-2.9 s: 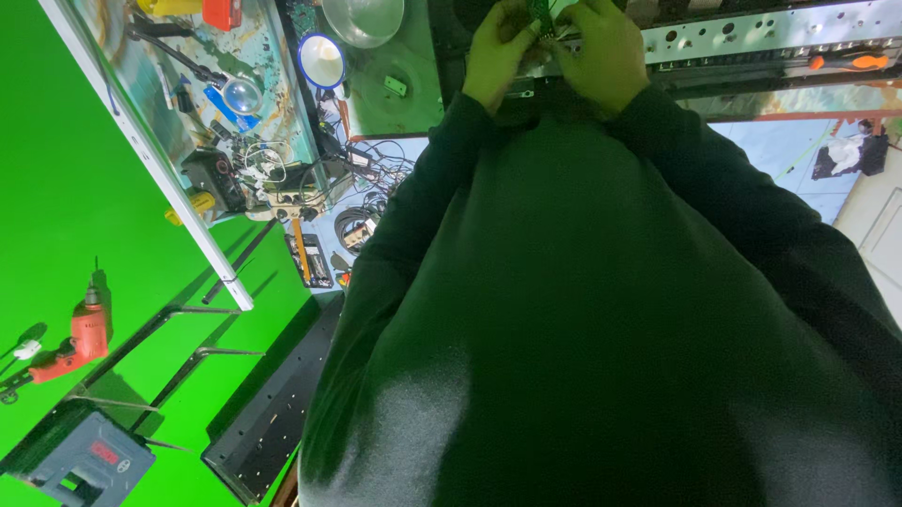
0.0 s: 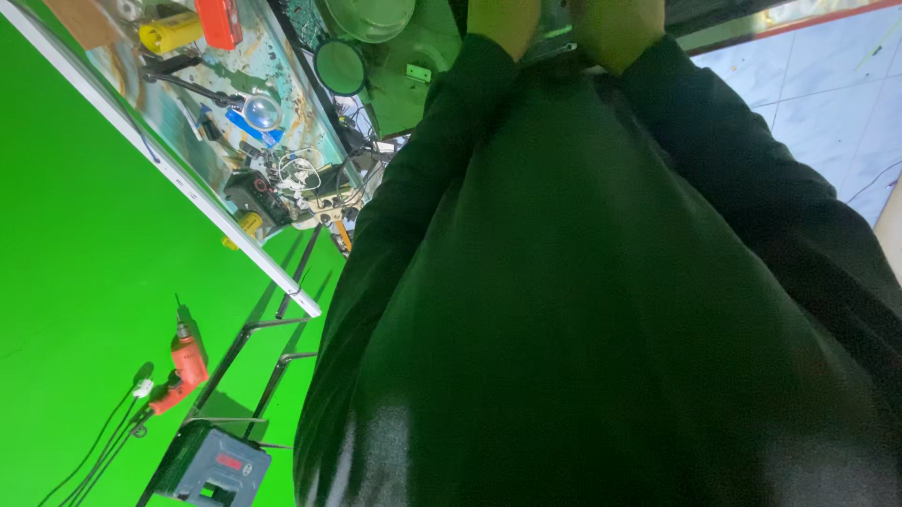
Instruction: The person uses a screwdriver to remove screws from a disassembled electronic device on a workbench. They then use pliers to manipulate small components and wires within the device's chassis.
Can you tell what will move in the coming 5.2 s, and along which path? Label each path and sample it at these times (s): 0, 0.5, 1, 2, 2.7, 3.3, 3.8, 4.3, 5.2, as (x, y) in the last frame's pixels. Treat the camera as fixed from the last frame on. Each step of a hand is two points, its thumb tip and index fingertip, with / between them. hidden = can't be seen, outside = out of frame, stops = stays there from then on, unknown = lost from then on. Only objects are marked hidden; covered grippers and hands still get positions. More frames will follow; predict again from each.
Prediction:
right hand: outside/(581, 2) outside (553, 3)/outside (564, 37)/outside (567, 30)/outside (569, 12)/outside outside (739, 34)/(730, 44) (844, 221)/(841, 216)

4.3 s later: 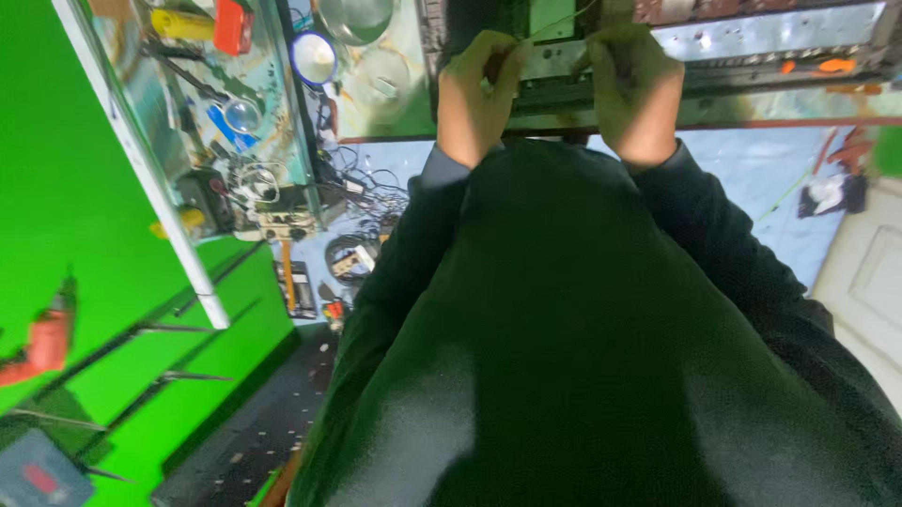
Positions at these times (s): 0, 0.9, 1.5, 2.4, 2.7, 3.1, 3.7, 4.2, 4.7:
left hand: (521, 51)/(512, 57) (628, 218)/(628, 209) (675, 246)/(671, 239) (827, 218)/(809, 219) (804, 212)/(792, 217) (802, 206)/(791, 202) (804, 188)/(795, 183) (695, 204)/(686, 204) (562, 245)/(557, 241)
right hand: (602, 45)/(598, 56) (683, 210)/(682, 208) (724, 247)/(722, 240) (889, 193)/(894, 184) (869, 189)/(867, 182) (874, 187)/(862, 184) (845, 152)/(845, 148) (740, 181)/(776, 173) (600, 233)/(599, 226)

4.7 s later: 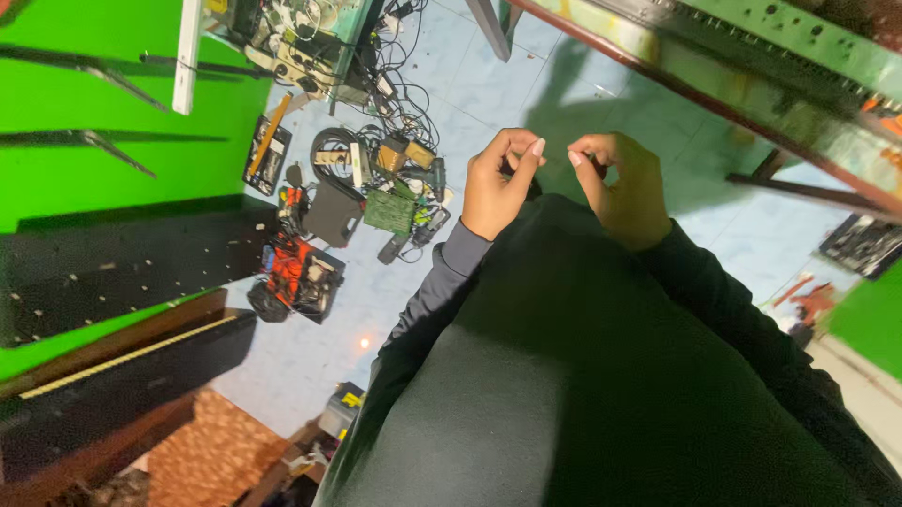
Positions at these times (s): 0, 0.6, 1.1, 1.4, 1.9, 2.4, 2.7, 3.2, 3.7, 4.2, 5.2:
left hand: (538, 148)/(536, 146) (531, 134)/(533, 131) (518, 102)/(517, 98) (442, 14)/(442, 12) outside outside outside outside outside outside outside
right hand: (575, 158)/(578, 151) (559, 155)/(565, 146) (565, 104)/(569, 99) (499, 27)/(502, 20) outside outside outside outside outside outside outside

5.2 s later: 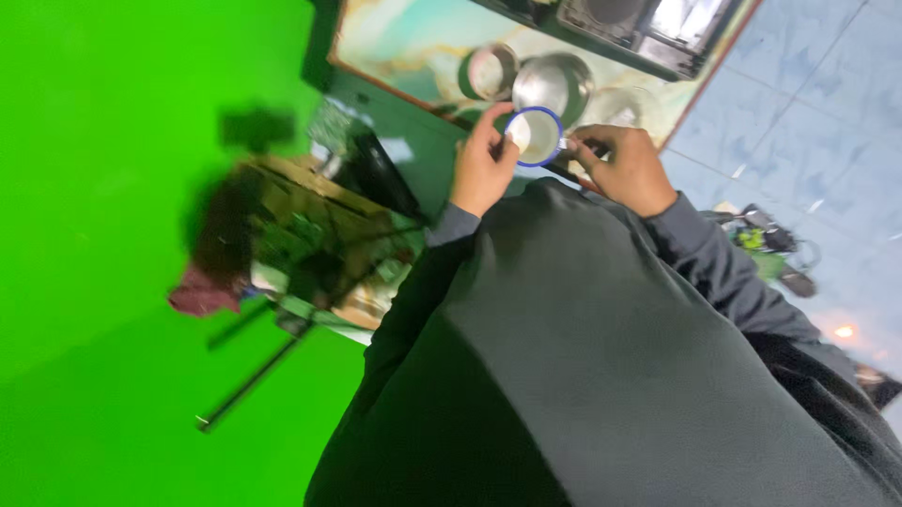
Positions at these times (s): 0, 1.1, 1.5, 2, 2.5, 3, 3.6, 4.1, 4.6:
white enamel mug with blue rim: (534, 137) (519, 140) (530, 149) outside stops
left hand: (512, 138)/(508, 108) (513, 122)/(516, 107) (541, 134)/(530, 109) (591, 92)/(584, 92) (615, 134)/(617, 121) (595, 125)/(596, 118) (584, 125)/(584, 123) (577, 126)/(580, 121) (570, 158)/(564, 166)
right hand: (571, 140)/(572, 136) (546, 143)/(548, 143) (572, 147)/(575, 143) (627, 120)/(628, 124) (641, 130)/(643, 116) (614, 115)/(622, 103) (601, 116)/(605, 110) (594, 129)/(601, 114) (597, 165)/(599, 164)

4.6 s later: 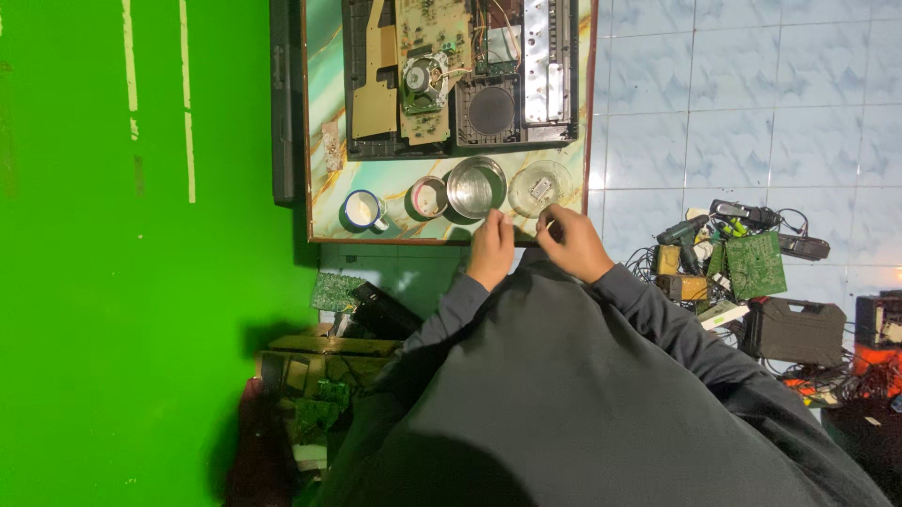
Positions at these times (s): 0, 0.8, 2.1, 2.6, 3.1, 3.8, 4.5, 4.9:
left hand: (510, 218)/(507, 225) (535, 182)/(546, 176) outside outside outside outside outside outside
right hand: (540, 227)/(543, 224) (550, 183)/(557, 174) outside outside outside outside outside outside

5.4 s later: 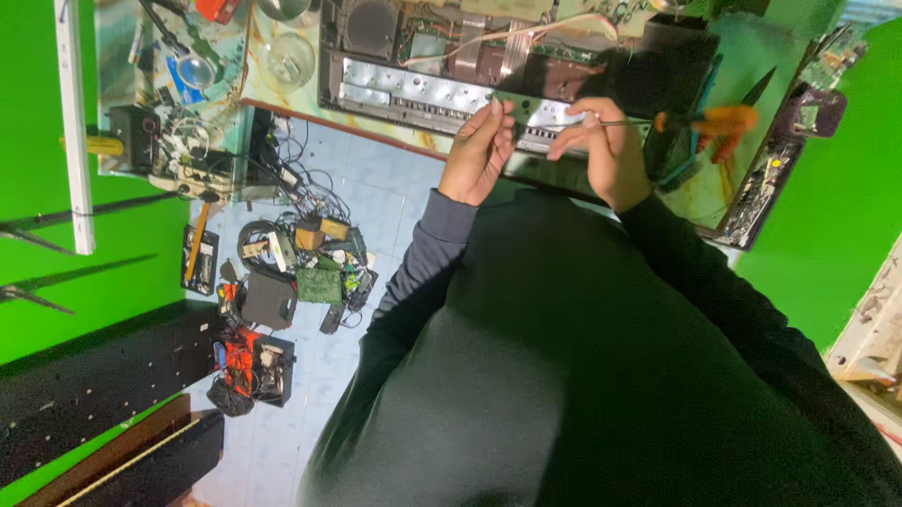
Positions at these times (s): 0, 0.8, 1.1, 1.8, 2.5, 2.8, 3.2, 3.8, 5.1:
orange and black screwdriver: (671, 123) (691, 186) (695, 191) (718, 182) (731, 200) (725, 203) (730, 202) (727, 205) (649, 201)
left hand: (492, 108)/(509, 110) (497, 114)/(514, 111) (501, 114)/(519, 110) (544, 118)/(557, 109) (566, 123)/(580, 116) (561, 129)/(572, 121) (564, 134)/(572, 124) (565, 138)/(570, 129) (431, 110)/(436, 105)
right hand: (588, 118)/(572, 120) (547, 135)/(545, 125) (550, 135)/(550, 125) (574, 130)/(572, 120) (592, 139)/(594, 129) (589, 145)/(588, 134) (592, 148)/(591, 139) (594, 156)/(591, 147) (507, 123)/(507, 112)

